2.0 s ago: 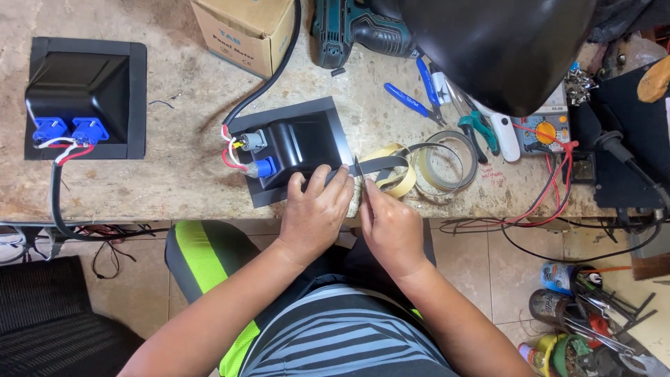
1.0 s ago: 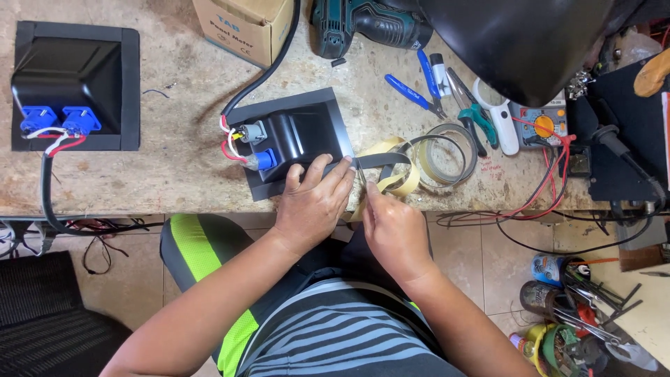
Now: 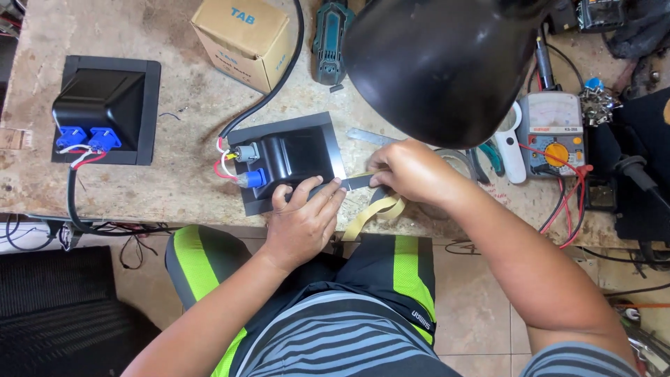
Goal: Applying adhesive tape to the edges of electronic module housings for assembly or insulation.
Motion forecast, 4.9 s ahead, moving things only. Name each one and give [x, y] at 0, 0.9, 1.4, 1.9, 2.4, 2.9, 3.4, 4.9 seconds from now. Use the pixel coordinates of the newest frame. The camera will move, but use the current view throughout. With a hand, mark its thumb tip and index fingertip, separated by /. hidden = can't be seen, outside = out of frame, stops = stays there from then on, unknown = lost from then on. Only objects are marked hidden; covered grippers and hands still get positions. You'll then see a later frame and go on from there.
black module housing with blue and grey connectors: [290, 160] [294, 159] [290, 169] [286, 143] [282, 141] [281, 145] [285, 149] [276, 175]
left hand: [336, 210]/[342, 193] [297, 192]/[289, 131] [283, 171]/[271, 121] [222, 122]/[194, 83] [218, 118]/[215, 107] [213, 121]/[200, 95] [212, 126]/[208, 113] [208, 140]/[226, 139]
right hand: [371, 186]/[376, 180] [352, 191]/[356, 186] [349, 179]/[341, 174] [340, 135]/[341, 133] [337, 133]/[348, 110] [336, 140]/[351, 117] [344, 146]/[350, 127] [267, 253]/[267, 247]

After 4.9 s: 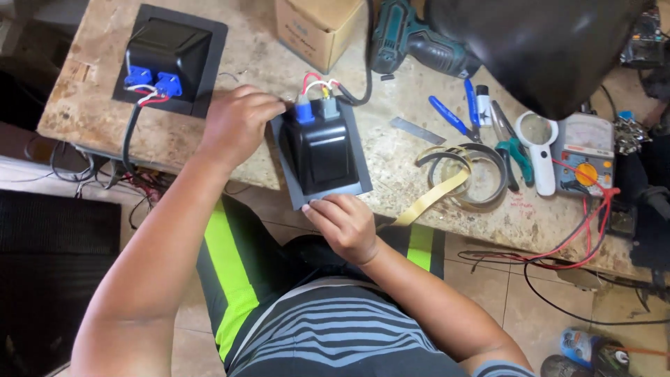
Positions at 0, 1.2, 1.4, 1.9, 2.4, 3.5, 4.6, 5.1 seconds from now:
black module housing with blue and grey connectors: [320, 150] [287, 136] stops
left hand: [265, 106]/[281, 108] [267, 197]/[262, 194] [274, 208]/[257, 203] [373, 196]/[366, 186] [355, 189]/[340, 183] [389, 193]/[379, 172] [342, 156]/[343, 152] [354, 199]/[357, 195]
right hand: [309, 217]/[307, 213] [458, 156]/[458, 138] [451, 155]/[448, 135] [373, 193]/[378, 190] [363, 200]/[371, 195] [392, 171]/[385, 167] [370, 253]/[366, 250] [388, 237]/[395, 210]

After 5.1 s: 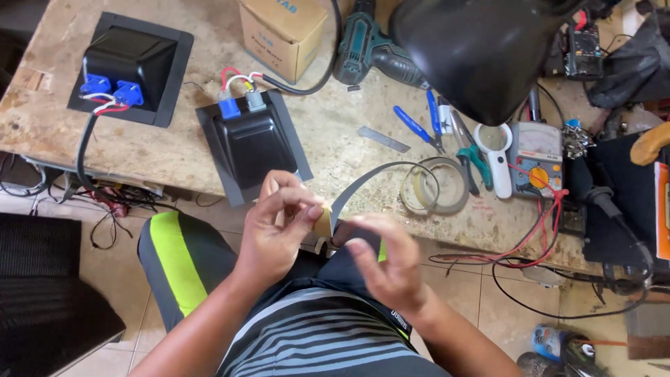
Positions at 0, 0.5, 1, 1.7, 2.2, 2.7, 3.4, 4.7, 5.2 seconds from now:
roll of black foam tape with yellow backing: [435, 186] [420, 187] [417, 183] [422, 185] [424, 185] [429, 186] [419, 189] [419, 189] [426, 185]
left hand: [317, 207]/[320, 203] [296, 215]/[292, 201] [298, 219]/[305, 225] [310, 222]/[316, 228] [311, 221]/[317, 226] [315, 217]/[319, 221] [306, 226]/[308, 234] [265, 209]/[266, 210] [264, 193]/[262, 197]
right hand: [353, 244]/[358, 217] [315, 230]/[329, 210] [314, 224]/[318, 212] [330, 215]/[330, 207] [335, 213]/[331, 208] [330, 221]/[324, 205] [326, 218]/[322, 207] [295, 201]/[284, 202] [291, 198]/[283, 203]

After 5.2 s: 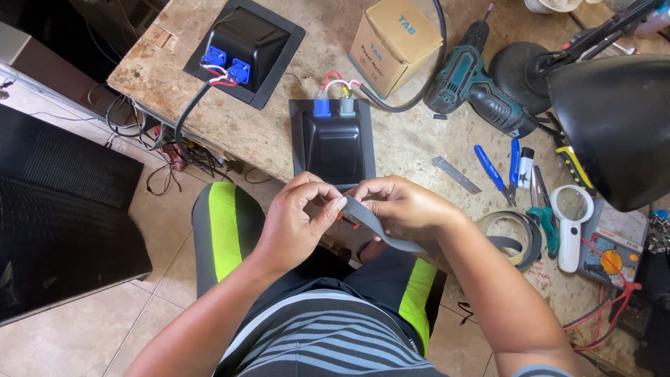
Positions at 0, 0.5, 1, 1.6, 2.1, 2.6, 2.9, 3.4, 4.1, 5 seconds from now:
roll of black foam tape with yellow backing: [508, 241] [512, 232] [510, 227] [493, 231] [482, 228] [480, 227] [482, 227] [481, 228] [492, 226] [505, 228]
left hand: [341, 199]/[338, 202] [319, 187]/[317, 190] [324, 184]/[322, 185] [315, 191]/[311, 190] [293, 191]/[289, 180] [306, 195]/[299, 188] [308, 195]/[303, 187] [308, 195]/[310, 193] [315, 196]/[321, 189] [332, 203]/[342, 194]
right hand: [359, 208]/[349, 211] [392, 174]/[388, 172] [351, 189]/[350, 183] [331, 197]/[329, 188] [327, 194]/[323, 186] [325, 194]/[320, 188] [324, 194]/[319, 188] [329, 196]/[325, 189] [363, 178]/[364, 177] [408, 169]/[410, 173]

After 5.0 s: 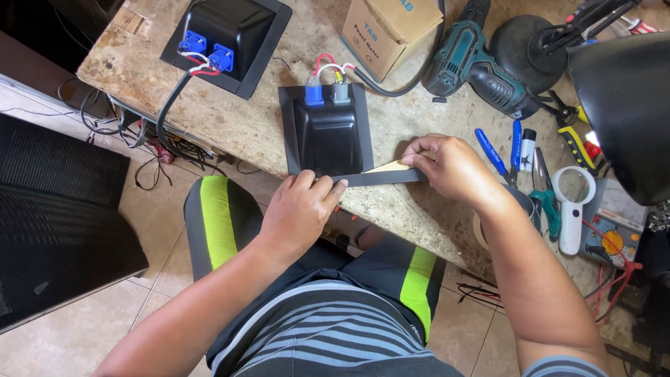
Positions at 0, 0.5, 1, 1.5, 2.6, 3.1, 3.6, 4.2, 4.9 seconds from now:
thin metal cutter blade: hidden hidden hidden hidden [439, 153] [444, 158] [408, 193] [370, 196] [367, 183]
roll of black foam tape with yellow backing: [508, 217] [498, 224] [508, 220] [529, 227] [495, 222] stops
left hand: [329, 197]/[339, 187] [339, 203]/[346, 188] [358, 216]/[355, 185] [361, 226]/[362, 179] [359, 228]/[363, 187] [354, 225]/[357, 189] [355, 204]/[367, 176] [350, 187]/[370, 163] [351, 191]/[368, 165]
right hand: [407, 158]/[408, 162] [415, 150]/[416, 154] [419, 149]/[421, 152] [430, 181]/[445, 157] [443, 159]/[444, 158] [444, 170]/[451, 168] [401, 205]/[408, 190] [372, 208]/[376, 198] [367, 192]/[370, 186]

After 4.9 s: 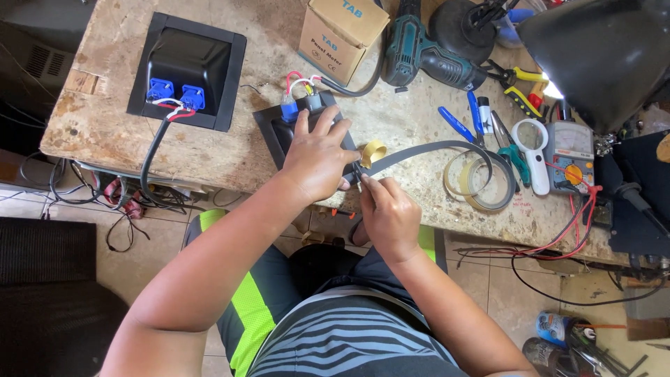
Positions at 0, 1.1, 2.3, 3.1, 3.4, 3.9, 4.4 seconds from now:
black module housing with blue and grey connectors: [304, 138] [308, 141] [314, 147] [297, 171] [301, 171] [317, 150] [344, 143]
thin metal cutter blade: [360, 178] hidden [419, 189] stops
left hand: [347, 190]/[357, 161] [344, 188]/[348, 181] [305, 208]/[312, 197] [241, 183]/[251, 186] [247, 157]/[254, 139] [315, 110]/[301, 67] [346, 171]/[366, 156]
right hand: [363, 186]/[364, 181] [374, 176]/[375, 153] [342, 213]/[351, 184] [342, 185]/[339, 172] [332, 200]/[341, 192] [338, 214]/[327, 224] [384, 214]/[375, 198]

